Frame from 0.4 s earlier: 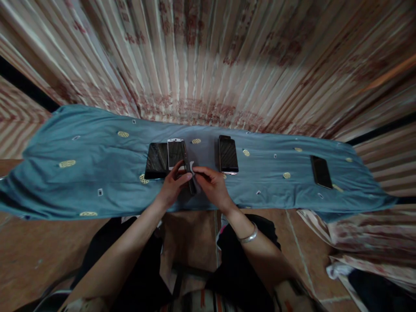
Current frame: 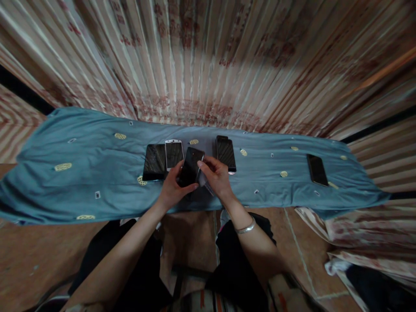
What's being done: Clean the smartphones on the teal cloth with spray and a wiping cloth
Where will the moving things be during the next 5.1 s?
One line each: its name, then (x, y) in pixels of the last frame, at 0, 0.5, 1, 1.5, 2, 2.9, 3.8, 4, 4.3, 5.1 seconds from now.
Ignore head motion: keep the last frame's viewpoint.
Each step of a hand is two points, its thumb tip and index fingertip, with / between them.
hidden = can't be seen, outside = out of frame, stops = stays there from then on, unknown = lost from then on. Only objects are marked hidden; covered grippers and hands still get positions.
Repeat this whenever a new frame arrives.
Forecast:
black smartphone: (191, 167) (189, 169) (189, 170) (190, 172) (191, 179) (186, 179) (179, 171) (179, 172) (180, 172) (183, 174)
dark green phone case: (191, 168) (189, 170) (189, 171) (190, 173) (191, 180) (186, 180) (179, 172) (179, 173) (180, 173) (184, 175)
small white wiping cloth: (202, 178) (202, 178) (203, 178) (205, 180) (208, 178) (207, 178) (196, 183) (196, 184) (198, 183) (202, 180)
left hand: (198, 185)/(185, 161) (195, 186)/(181, 159) (196, 188)/(181, 159) (198, 190)/(184, 161) (184, 171)/(186, 171) (180, 170)/(181, 176) (171, 165)/(175, 167) (170, 165)/(175, 167) (171, 164)/(176, 168) (176, 168)/(177, 172)
right hand: (198, 162)/(196, 161) (202, 160)/(196, 159) (202, 159)/(196, 158) (204, 160)/(198, 159) (206, 158)/(201, 162) (205, 156)/(200, 165) (190, 166)/(189, 174) (190, 167)/(188, 175) (192, 168)/(190, 167) (197, 165)/(197, 168)

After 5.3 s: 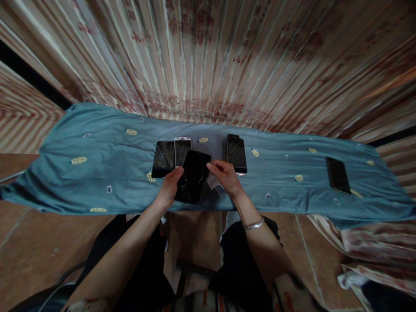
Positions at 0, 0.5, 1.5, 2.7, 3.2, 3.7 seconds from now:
black smartphone: (193, 176) (194, 177) (193, 181) (178, 162) stops
dark green phone case: (193, 177) (194, 177) (193, 181) (176, 162) (174, 163) (178, 164)
small white wiping cloth: (213, 181) (213, 182) (209, 184) (206, 189) (200, 192) hidden
left hand: (186, 168)/(187, 170) (186, 165)/(189, 174) (184, 159)/(186, 164) (162, 154)/(170, 148) (161, 155)/(176, 153) (162, 155)/(174, 150)
right hand: (206, 164)/(212, 173) (206, 166)/(214, 177) (201, 168)/(205, 179) (198, 172)/(196, 180) (194, 173)/(190, 183) (199, 174)/(194, 177)

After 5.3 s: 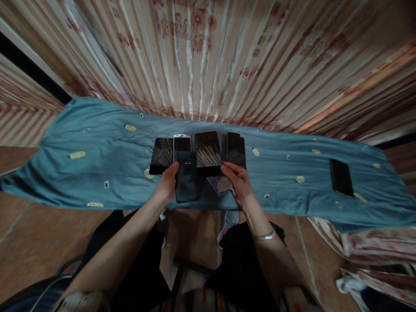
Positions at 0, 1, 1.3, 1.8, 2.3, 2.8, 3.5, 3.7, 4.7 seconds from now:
black smartphone: (209, 153) (209, 153) (197, 156) (190, 158) (187, 158) (186, 158) (193, 168) (193, 169) (194, 174)
dark green phone case: (187, 176) (195, 176) (191, 188) (191, 188) (191, 188) (191, 188) hidden hidden hidden
small white wiping cloth: (224, 184) (224, 184) (216, 187) (209, 189) (206, 192) (206, 191) (202, 169) (197, 170) (191, 165)
left hand: (179, 162)/(186, 164) (187, 164)/(183, 150) (181, 155)/(194, 153) (178, 155)/(190, 151) (175, 156)/(189, 152) (174, 156)/(186, 153) (182, 162)/(197, 158) (182, 164)/(196, 158) (186, 167)/(194, 166)
right hand: (219, 166)/(218, 165) (219, 166)/(218, 165) (210, 169)/(208, 168) (202, 172)/(200, 171) (199, 175)/(195, 174) (198, 174)/(195, 172) (204, 168)/(203, 156) (200, 170)/(197, 160) (193, 170)/(186, 158)

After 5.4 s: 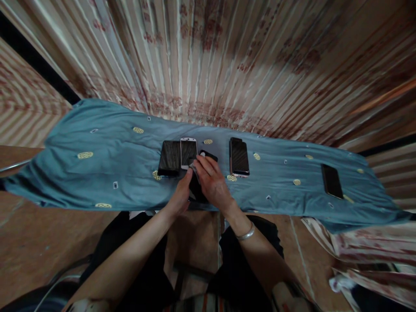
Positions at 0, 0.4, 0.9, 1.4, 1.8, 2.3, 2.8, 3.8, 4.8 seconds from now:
small white wiping cloth: (194, 167) (194, 163) (208, 161) (212, 160) (217, 160) (215, 163) (212, 166) (210, 164) (207, 165)
left hand: (193, 166)/(202, 165) (193, 167)/(199, 166) (194, 166)/(203, 168) (188, 162)/(201, 159) (191, 161)/(203, 160) (191, 162)/(203, 161) (190, 159)/(202, 158) (196, 159)/(205, 162) (201, 160)/(211, 163)
right hand: (198, 172)/(191, 160) (198, 173)/(189, 165) (210, 163)/(202, 154) (216, 162)/(208, 152) (220, 163)/(213, 151) (219, 169)/(212, 158) (217, 170)/(209, 161) (215, 167)/(206, 161) (212, 171)/(205, 160)

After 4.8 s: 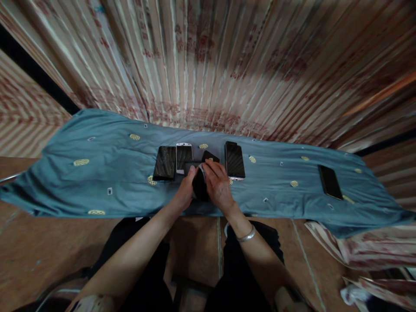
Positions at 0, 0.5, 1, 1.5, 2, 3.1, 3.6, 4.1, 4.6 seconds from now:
black smartphone: (204, 176) (203, 175) (202, 175) (201, 171) (196, 166) (195, 167) (196, 167) (194, 166) (190, 164)
small white wiping cloth: (202, 168) (198, 170) (198, 170) (194, 174) (191, 176) (195, 175) (198, 174) (199, 174) (194, 178)
left hand: (195, 164)/(206, 167) (193, 162)/(205, 166) (192, 160)/(204, 165) (189, 157)/(204, 163) (178, 157)/(199, 156) (178, 154)/(200, 156) (179, 157)/(199, 155) (176, 155)/(198, 154) (170, 154)/(192, 153)
right hand: (207, 174)/(199, 163) (204, 177)/(194, 167) (201, 181)/(190, 171) (197, 184)/(187, 177) (190, 192)/(181, 185) (195, 188)/(187, 181) (201, 181)/(193, 173) (203, 180)/(195, 172) (199, 184)/(191, 177)

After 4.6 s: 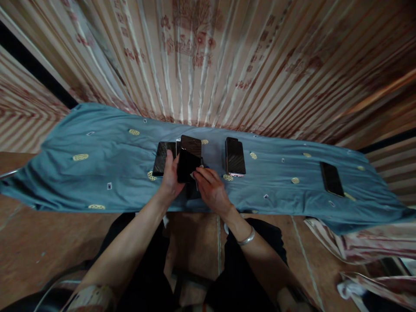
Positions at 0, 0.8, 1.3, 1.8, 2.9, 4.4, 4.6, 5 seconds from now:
black smartphone: (189, 159) (188, 160) (196, 166) (199, 169) (205, 180) stops
small white wiping cloth: (194, 174) (198, 174) (209, 166) (213, 163) (222, 163) (209, 166) (203, 167) (202, 166)
left hand: (169, 149)/(191, 149) (168, 151)/(189, 151) (179, 155)/(198, 154) (183, 157)/(202, 156) (198, 164)/(213, 168) (200, 165)/(212, 173) (198, 164)/(209, 171) (197, 162)/(208, 169)
right hand: (199, 180)/(190, 173) (203, 179)/(195, 168) (210, 171)/(206, 159) (215, 168)/(211, 156) (224, 167)/(217, 157) (211, 173)/(200, 167) (205, 177)/(196, 172) (203, 178)/(194, 173)

